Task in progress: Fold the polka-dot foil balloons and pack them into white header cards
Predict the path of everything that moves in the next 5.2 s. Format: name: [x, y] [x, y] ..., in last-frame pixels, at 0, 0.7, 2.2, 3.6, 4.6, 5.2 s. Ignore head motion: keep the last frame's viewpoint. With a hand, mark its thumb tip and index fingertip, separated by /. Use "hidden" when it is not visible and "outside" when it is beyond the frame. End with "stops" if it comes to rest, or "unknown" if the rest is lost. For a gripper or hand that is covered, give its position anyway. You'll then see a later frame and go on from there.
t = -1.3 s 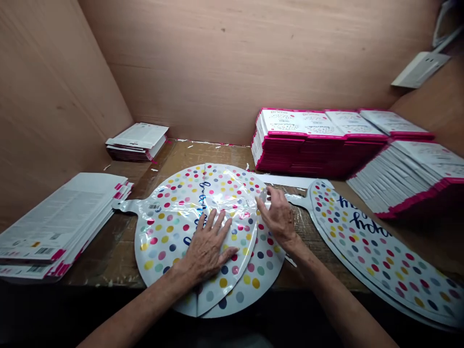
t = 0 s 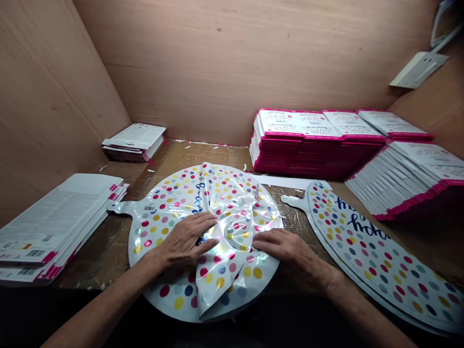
polka-dot foil balloon: [228, 232] [227, 188] [210, 240] [206, 220] [200, 209] [200, 203]
left hand: [217, 237]/[221, 222] [199, 198]/[192, 189] [184, 230]/[178, 225] [177, 244]/[186, 240] [183, 223]/[185, 209] [178, 224]/[189, 215]
right hand: [267, 249]/[252, 244] [263, 190]/[268, 201] [231, 249]/[216, 239] [233, 229]/[227, 216] [197, 230]/[194, 214] [219, 205]/[218, 213]

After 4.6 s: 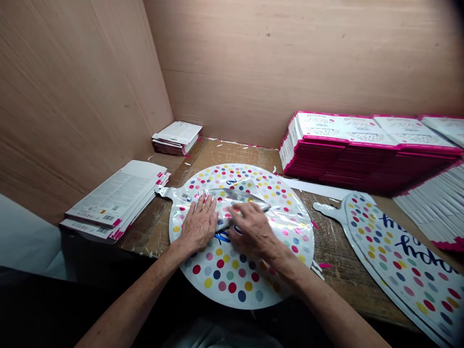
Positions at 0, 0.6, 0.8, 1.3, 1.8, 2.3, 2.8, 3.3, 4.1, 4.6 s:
polka-dot foil balloon: [231, 203] [231, 197] [228, 198] [217, 202] [225, 223] [247, 248] [259, 256] [273, 265] [267, 252] [244, 232]
white header card: [118, 191] [118, 191] [118, 191] [118, 191] [118, 191] [119, 192] [120, 197] [225, 221] [225, 205] [217, 193]
left hand: [214, 213]/[216, 201] [211, 213]/[220, 207] [216, 203]/[209, 192] [207, 207]/[200, 197] [213, 204]/[207, 198] [154, 202]/[148, 198] [131, 211]/[128, 208] [201, 220]/[205, 220] [229, 225]/[225, 224] [216, 216]/[218, 222]
right hand: [227, 222]/[226, 207] [249, 202]/[246, 209] [239, 192]/[244, 202] [231, 193]/[237, 196] [223, 212]/[224, 204] [234, 226]/[243, 233] unknown

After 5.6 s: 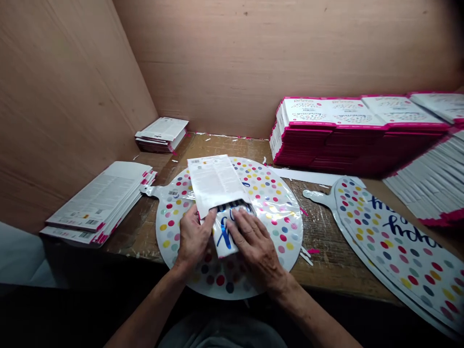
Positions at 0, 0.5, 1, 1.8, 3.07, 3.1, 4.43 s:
white header card: [216, 186] [216, 183] [227, 200] [244, 228] [260, 232] [260, 231] [204, 188]
left hand: [214, 208]/[212, 203] [184, 190]/[217, 179] [216, 196]/[231, 195] [242, 228]/[248, 219] [254, 286]/[254, 266] [253, 278]/[253, 266] [198, 206]/[199, 211]
right hand: [233, 242]/[229, 216] [231, 243]/[218, 228] unknown

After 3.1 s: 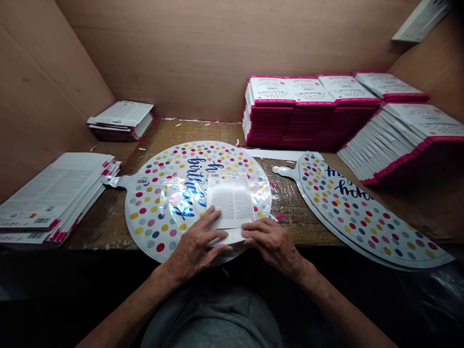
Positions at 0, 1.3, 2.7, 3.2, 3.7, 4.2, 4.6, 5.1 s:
white header card: [230, 205] [176, 173] [114, 113] stops
polka-dot foil balloon: [197, 195] [197, 195] [197, 195] [197, 195] [187, 199] [188, 200] [190, 198] [192, 196]
left hand: [227, 247]/[228, 238] [167, 190]/[171, 196] [129, 123]/[126, 119] [129, 202]/[120, 217] [130, 205]/[129, 218] [120, 184]/[131, 187] [129, 182]/[131, 193] [161, 198]/[157, 199]
right hand: [246, 239]/[242, 237] [176, 195]/[182, 199] unknown

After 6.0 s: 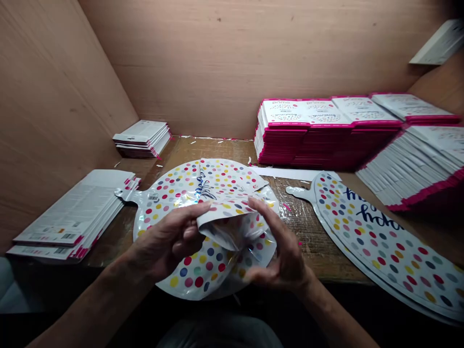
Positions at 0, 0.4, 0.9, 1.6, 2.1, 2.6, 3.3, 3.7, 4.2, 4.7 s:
polka-dot foil balloon: [231, 211] [227, 225] [230, 177] [232, 183] [231, 188] [226, 200] [214, 223] [217, 223] [212, 196] [212, 192]
left hand: [212, 213]/[196, 235] [215, 215]/[218, 202] [203, 189]/[203, 200] [211, 190]/[206, 178] [213, 189]/[205, 180] [211, 176]/[203, 175] [196, 211]/[183, 217] [170, 222]/[184, 205] [182, 209]/[183, 208] [176, 201]/[174, 205]
right hand: [242, 247]/[254, 202] [253, 250]/[238, 233] [237, 153]/[241, 161] [255, 185]/[258, 184] [248, 193]/[242, 195] unknown

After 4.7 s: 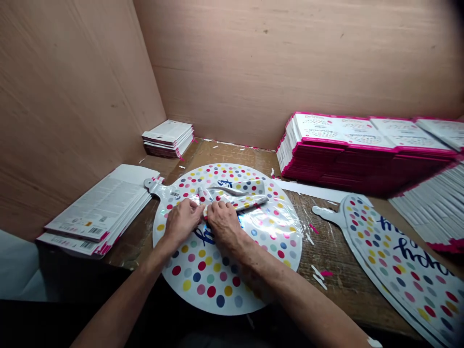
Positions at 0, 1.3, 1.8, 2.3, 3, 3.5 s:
polka-dot foil balloon: [231, 198] [216, 196] [218, 201] [232, 251] [257, 252] [258, 263]
white header card: [103, 201] [103, 201] [103, 201] [103, 201] [176, 180] [218, 217]
left hand: [202, 205]/[198, 209] [209, 199]/[202, 184] [211, 204]/[200, 190] [182, 206]/[180, 204] [145, 206]/[153, 199] [225, 240]/[225, 225]
right hand: [212, 219]/[210, 214] [225, 186]/[226, 189] [218, 192]/[221, 189] [227, 227]/[234, 235] [256, 226]/[264, 237] [258, 237]/[264, 247]

